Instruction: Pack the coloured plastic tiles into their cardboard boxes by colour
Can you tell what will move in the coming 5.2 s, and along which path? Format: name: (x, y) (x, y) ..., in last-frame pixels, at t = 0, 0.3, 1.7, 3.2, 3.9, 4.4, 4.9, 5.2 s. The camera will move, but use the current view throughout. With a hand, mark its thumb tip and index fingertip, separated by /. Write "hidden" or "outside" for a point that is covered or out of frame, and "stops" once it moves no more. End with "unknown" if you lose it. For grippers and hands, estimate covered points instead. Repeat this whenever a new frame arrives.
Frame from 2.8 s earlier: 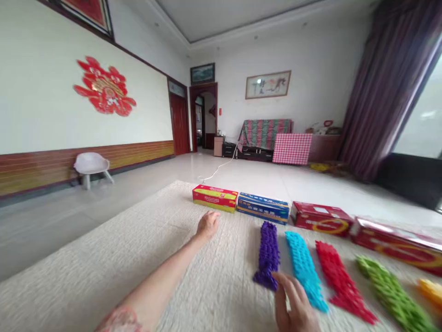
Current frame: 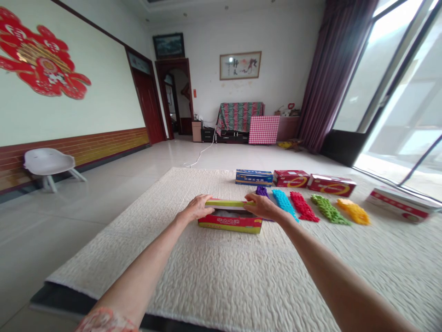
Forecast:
red and yellow cardboard box: (230, 218) (229, 213) (222, 206) (223, 206) stops
purple patterned plastic tile: (270, 214) (270, 214) (270, 214) (265, 214) (265, 214) (240, 191) (207, 199) (205, 201)
left hand: (212, 209)/(214, 197) (212, 192)/(208, 182) (200, 188)/(202, 188) (200, 186)/(204, 188) unknown
right hand: (246, 206)/(244, 201) (252, 193)/(256, 185) (250, 196)/(247, 194) (268, 216)/(266, 207) (269, 218)/(264, 214) (247, 193)/(243, 191) (212, 200)/(207, 204) (209, 201)/(205, 206)

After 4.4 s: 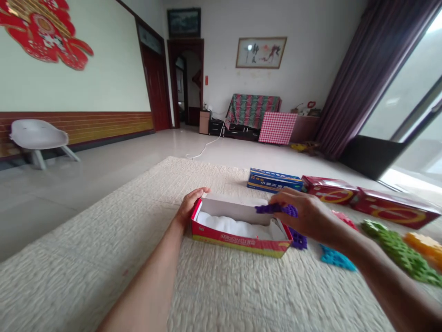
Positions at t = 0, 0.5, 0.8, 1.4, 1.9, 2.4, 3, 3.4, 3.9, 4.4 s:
purple patterned plastic tile: (268, 209) (208, 217) (205, 219) (203, 218) (205, 219) (204, 219) (205, 219) (207, 215) stops
left hand: (203, 191)/(208, 191) (203, 191)/(207, 190) (203, 191)/(208, 190) (203, 191)/(208, 190) (203, 191)/(208, 190) (203, 191)/(208, 190) (203, 191)/(207, 189) (195, 186)/(196, 183) (215, 203)/(224, 197) (214, 197)/(224, 196)
right hand: (277, 213)/(270, 207) (214, 213)/(207, 220) (209, 215)/(202, 223) (210, 212)/(205, 214) (211, 215)/(204, 215) (208, 212)/(205, 216) (213, 209)/(210, 213) (237, 205)/(234, 206) (282, 224)/(275, 217) (282, 219)/(274, 211)

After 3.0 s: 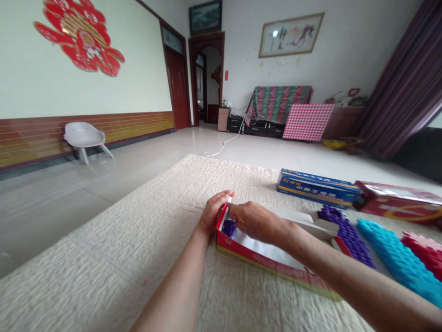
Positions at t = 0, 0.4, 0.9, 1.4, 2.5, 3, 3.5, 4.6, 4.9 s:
red and yellow cardboard box: (274, 253) (277, 253) (279, 254) (275, 243) (285, 235) (293, 229) (291, 230) (297, 231) (298, 231)
left hand: (228, 195)/(232, 193) (219, 189)/(220, 185) (245, 213)/(257, 205) (243, 204)/(255, 204) (285, 259)/(292, 258) (289, 254)/(301, 242) (280, 258)/(296, 244) (252, 231)/(250, 226) (246, 224)/(250, 225)
right hand: (240, 218)/(237, 223) (276, 219)/(270, 218) (341, 250)/(327, 237) (339, 242)/(322, 228) (337, 284)/(329, 260) (345, 288)/(339, 265) (350, 292)/(339, 267) (333, 250)/(313, 242) (334, 251)/(315, 244)

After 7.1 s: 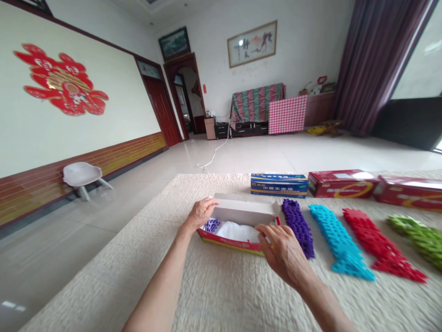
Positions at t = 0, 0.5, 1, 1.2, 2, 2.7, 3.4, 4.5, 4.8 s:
red and yellow cardboard box: (238, 227) (238, 223) (239, 221) (238, 220) (241, 220) (241, 220) (240, 220) (241, 217) (242, 215)
left hand: (212, 205)/(221, 205) (214, 203)/(222, 203) (209, 196)/(215, 193) (203, 193)/(208, 189) (204, 208)/(208, 203) (200, 209)/(208, 208) (202, 206)/(206, 201) (211, 204)/(213, 199) (209, 205)/(214, 199)

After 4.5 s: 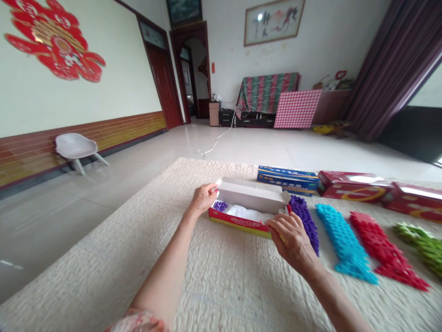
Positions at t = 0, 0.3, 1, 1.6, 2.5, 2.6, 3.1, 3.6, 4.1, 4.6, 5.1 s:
purple four-pane window tile: hidden hidden hidden hidden (306, 249) (305, 248) (293, 268) (296, 259) (239, 206) (234, 213) (234, 213)
purple open-frame tile: hidden hidden hidden hidden hidden hidden (298, 233) (298, 233) (298, 233) (298, 233) (306, 242)
left hand: (216, 193)/(218, 187) (214, 193)/(219, 188) (215, 189)/(219, 185) (228, 187)/(237, 189) stops
right hand: (271, 228)/(263, 224) (271, 223)/(265, 221) (270, 215)/(264, 213) (272, 220)/(265, 220) (312, 241)/(307, 235) (313, 242)/(309, 238) (297, 261)/(292, 254) (295, 260)/(286, 242) (238, 210)/(238, 204) (284, 201)/(283, 204) (311, 247)/(302, 233)

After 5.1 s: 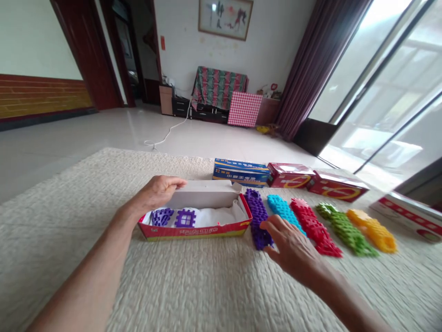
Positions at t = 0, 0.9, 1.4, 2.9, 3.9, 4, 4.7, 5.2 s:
purple open-frame tile: (264, 241) (253, 265) (195, 213) (182, 216) stops
right hand: (268, 244)/(260, 231) (258, 280)/(246, 260) (203, 224)/(198, 212) (188, 222)/(181, 220) unknown

